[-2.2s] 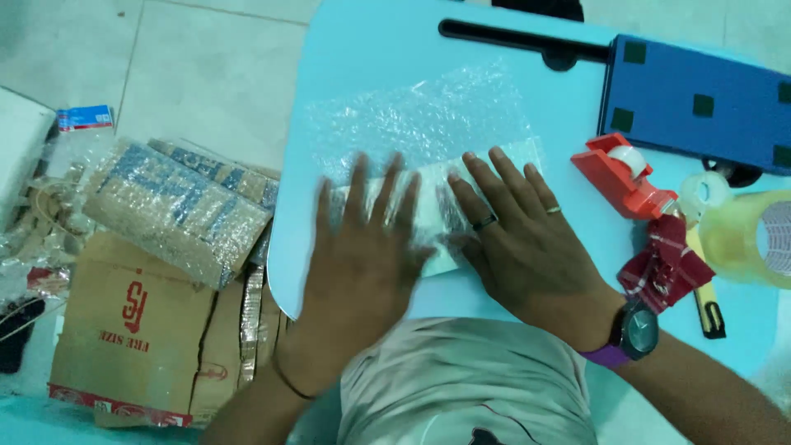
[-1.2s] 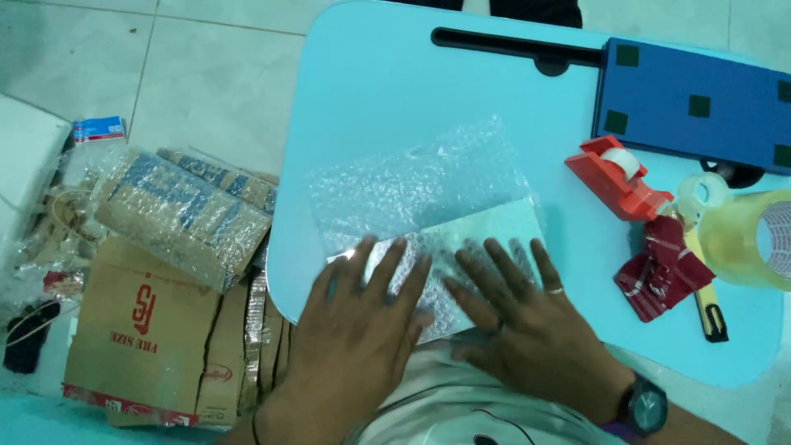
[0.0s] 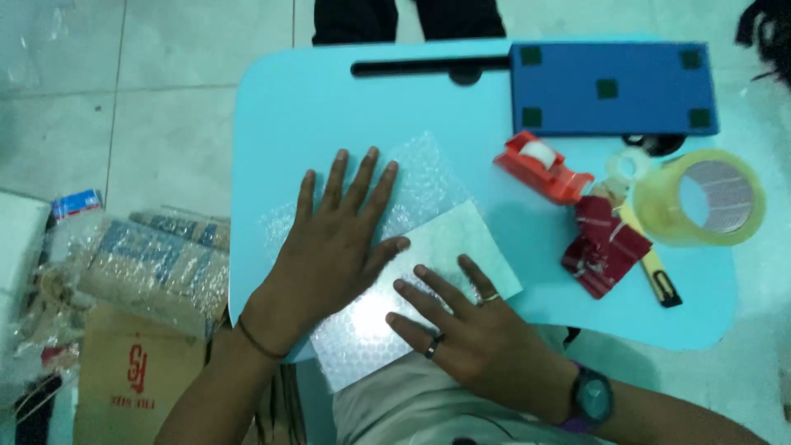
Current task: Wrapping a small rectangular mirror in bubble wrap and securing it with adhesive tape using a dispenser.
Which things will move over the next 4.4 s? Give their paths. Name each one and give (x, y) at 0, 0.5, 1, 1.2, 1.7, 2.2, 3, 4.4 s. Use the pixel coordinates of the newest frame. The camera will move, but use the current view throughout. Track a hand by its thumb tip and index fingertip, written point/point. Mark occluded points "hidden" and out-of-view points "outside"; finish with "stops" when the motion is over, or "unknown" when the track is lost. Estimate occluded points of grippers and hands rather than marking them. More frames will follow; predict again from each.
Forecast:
small rectangular mirror: (414, 294) (420, 296) (367, 257) (356, 244) (348, 234) (397, 286) (393, 272) (393, 272)
bubble wrap sheet: (402, 241) (395, 254) (361, 229) (354, 223) (353, 225) (383, 245) (378, 234) (382, 228)
yellow utility knife: (650, 257) (650, 257) (650, 257) (650, 257) (650, 257) (650, 257) (638, 257) (467, 153)
left hand: (403, 240)/(389, 167) (363, 416)/(386, 312) (291, 325)/(308, 274) (290, 301)/(300, 260) (289, 301)/(292, 269) (286, 311)/(307, 261) (303, 264)/(266, 215) (285, 243)/(253, 205)
right hand: (420, 348)/(394, 315) (450, 355)/(405, 308) (419, 255)/(407, 235) (410, 229)/(396, 210) (400, 202)/(387, 184) (448, 322)/(438, 303) (655, 283)/(660, 273) (547, 140)/(532, 120)

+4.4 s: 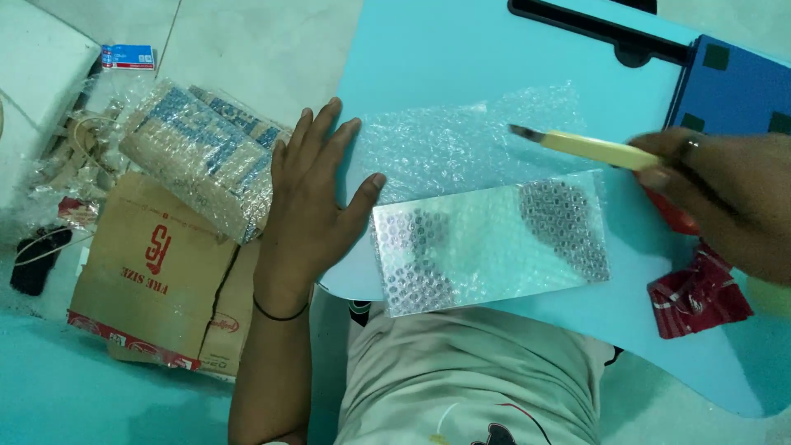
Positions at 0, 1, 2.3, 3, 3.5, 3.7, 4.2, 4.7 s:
yellow utility knife: (599, 150) (441, 142) (433, 135) (460, 130) (497, 122) (515, 118) (569, 109) (617, 98)
right hand: (710, 163)/(690, 138) (473, 153)/(490, 139) (460, 139)/(476, 128) (492, 132)/(499, 117) (535, 124)/(545, 111) (558, 122)/(567, 107) (626, 112)/(617, 88) (674, 107)/(674, 96)

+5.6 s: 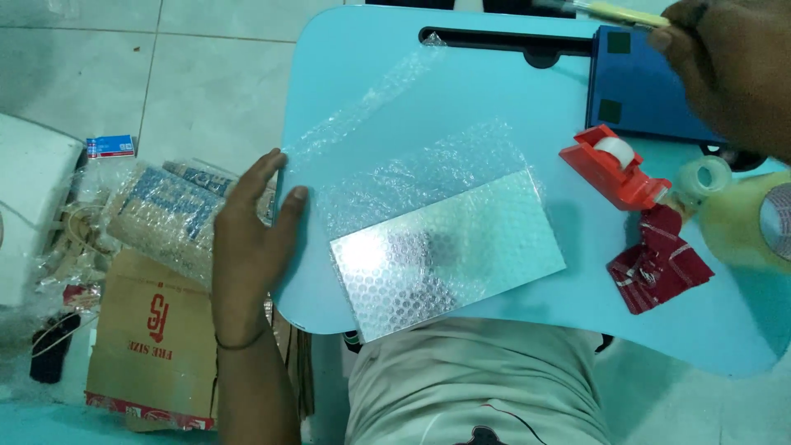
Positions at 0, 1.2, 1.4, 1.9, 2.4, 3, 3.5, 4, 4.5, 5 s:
small rectangular mirror: (447, 255) (447, 255) (447, 255) (468, 254) (453, 270) (415, 236) (431, 208) (429, 267) (437, 279) (420, 162)
bubble wrap sheet: (439, 227) (439, 227) (439, 227) (454, 229) (445, 242) (416, 232) (431, 208) (428, 268) (437, 279) (419, 161)
yellow utility knife: (624, 15) (583, 63) (575, 48) (547, 57) (550, 90) stops
left hand: (303, 194)/(281, 154) outside (204, 70)/outside (454, 339)/(464, 258) (417, 365)/(438, 312) (343, 272)/(350, 222) (439, 296)/(434, 233) (403, 329)/(425, 304) (391, 317)/(407, 292) (361, 158)/(360, 120)
right hand: (675, 43)/(680, 51) (601, 98)/(610, 62) (588, 101)/(588, 66) (545, 102)/(550, 76) (493, 334)/(461, 276) (486, 226)/(471, 200) (461, 192)/(446, 153) (503, 330)/(468, 289) (535, 329)/(507, 290) (502, 100)/(484, 88)

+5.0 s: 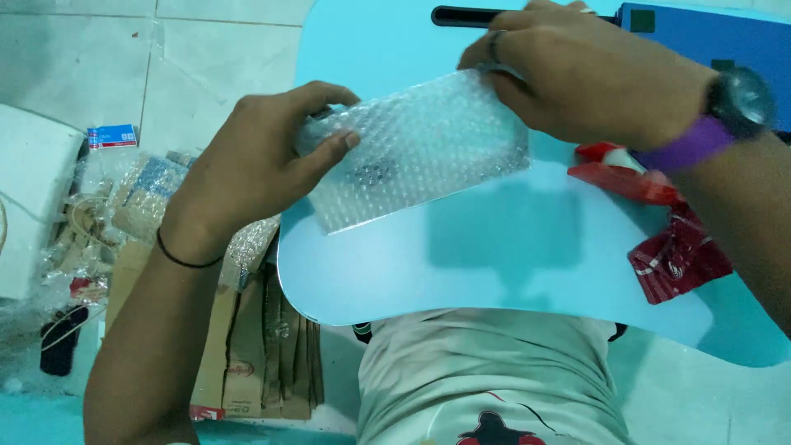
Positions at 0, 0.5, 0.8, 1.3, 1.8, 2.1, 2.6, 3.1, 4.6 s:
small rectangular mirror: (414, 148) (411, 181) (454, 217) (444, 211) (449, 211) (461, 207) (473, 209) stops
bubble wrap sheet: (414, 148) (411, 181) (455, 217) (444, 212) (449, 212) (461, 207) (473, 209) stops
red tape dispenser: (622, 177) (622, 177) (622, 177) (622, 177) (622, 177) (622, 177) (622, 177) (622, 177) (500, 99)
left hand: (350, 145)/(349, 106) (361, 221)/(339, 183) (414, 278)/(403, 233) (440, 266)/(420, 195) (442, 261)/(427, 179) (444, 259)/(424, 175) (441, 268)/(416, 170) (456, 329)/(410, 214) (498, 140)/(515, 60)
right hand: (497, 80)/(479, 68) (476, 137)/(465, 100) (512, 238)/(510, 180) (487, 281)/(484, 233) (513, 295)/(509, 257) (633, 309)/(660, 254) (645, 295)/(658, 262) (636, 221)/(678, 140) (522, 135)/(529, 69)

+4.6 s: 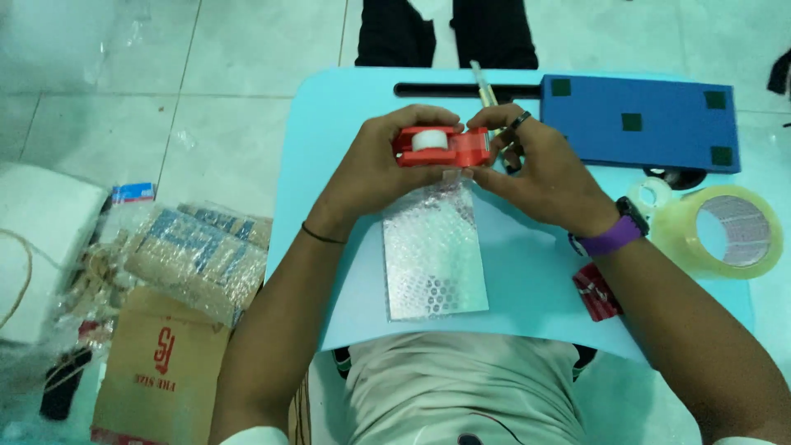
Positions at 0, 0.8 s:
red tape dispenser: (442, 147) (464, 180)
left hand: (450, 180)/(455, 119) (470, 213)/(468, 154)
right hand: (473, 176)/(471, 125) (498, 207)/(500, 167)

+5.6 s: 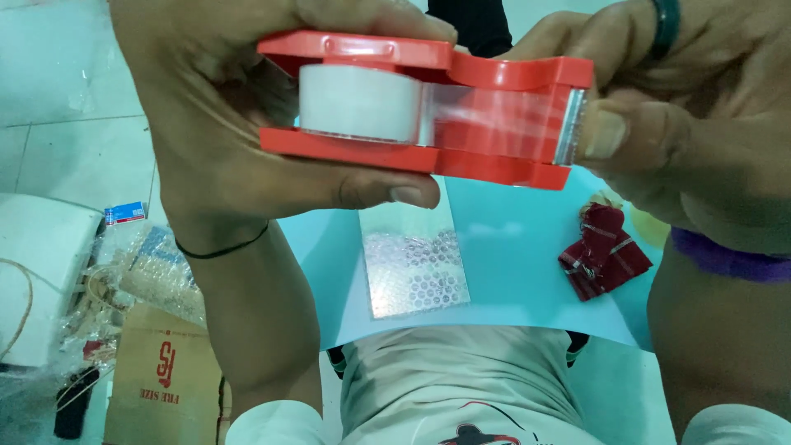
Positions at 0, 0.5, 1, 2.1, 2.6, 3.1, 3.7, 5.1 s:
bubble wrap sheet: (412, 229) (412, 229) (412, 229) (412, 229) (412, 229) (412, 229) (412, 229) (386, 208)
red tape dispenser: (426, 111) (475, 78) (571, 212) (557, 199) stops
piece of clear tape: hidden (598, 127) (670, 163) (522, 161) (440, 148) (440, 156) (418, 202) (420, 206)
left hand: (445, 155)/(397, 38) (460, 147)/(422, 44) (556, 227)/(561, 184) (505, 157)/(477, 157) (428, 150)/(429, 148) (421, 152)/(420, 144) (396, 177)/(393, 128) (409, 216)/(400, 125)
right hand: (686, 107)/(646, 93) (644, 117)/(598, 100) (749, 154)/(694, 155) (547, 141)/(521, 154) (447, 170)/(446, 156) (454, 158)/(457, 157) (422, 203)/(436, 199) (425, 206)/(439, 201)

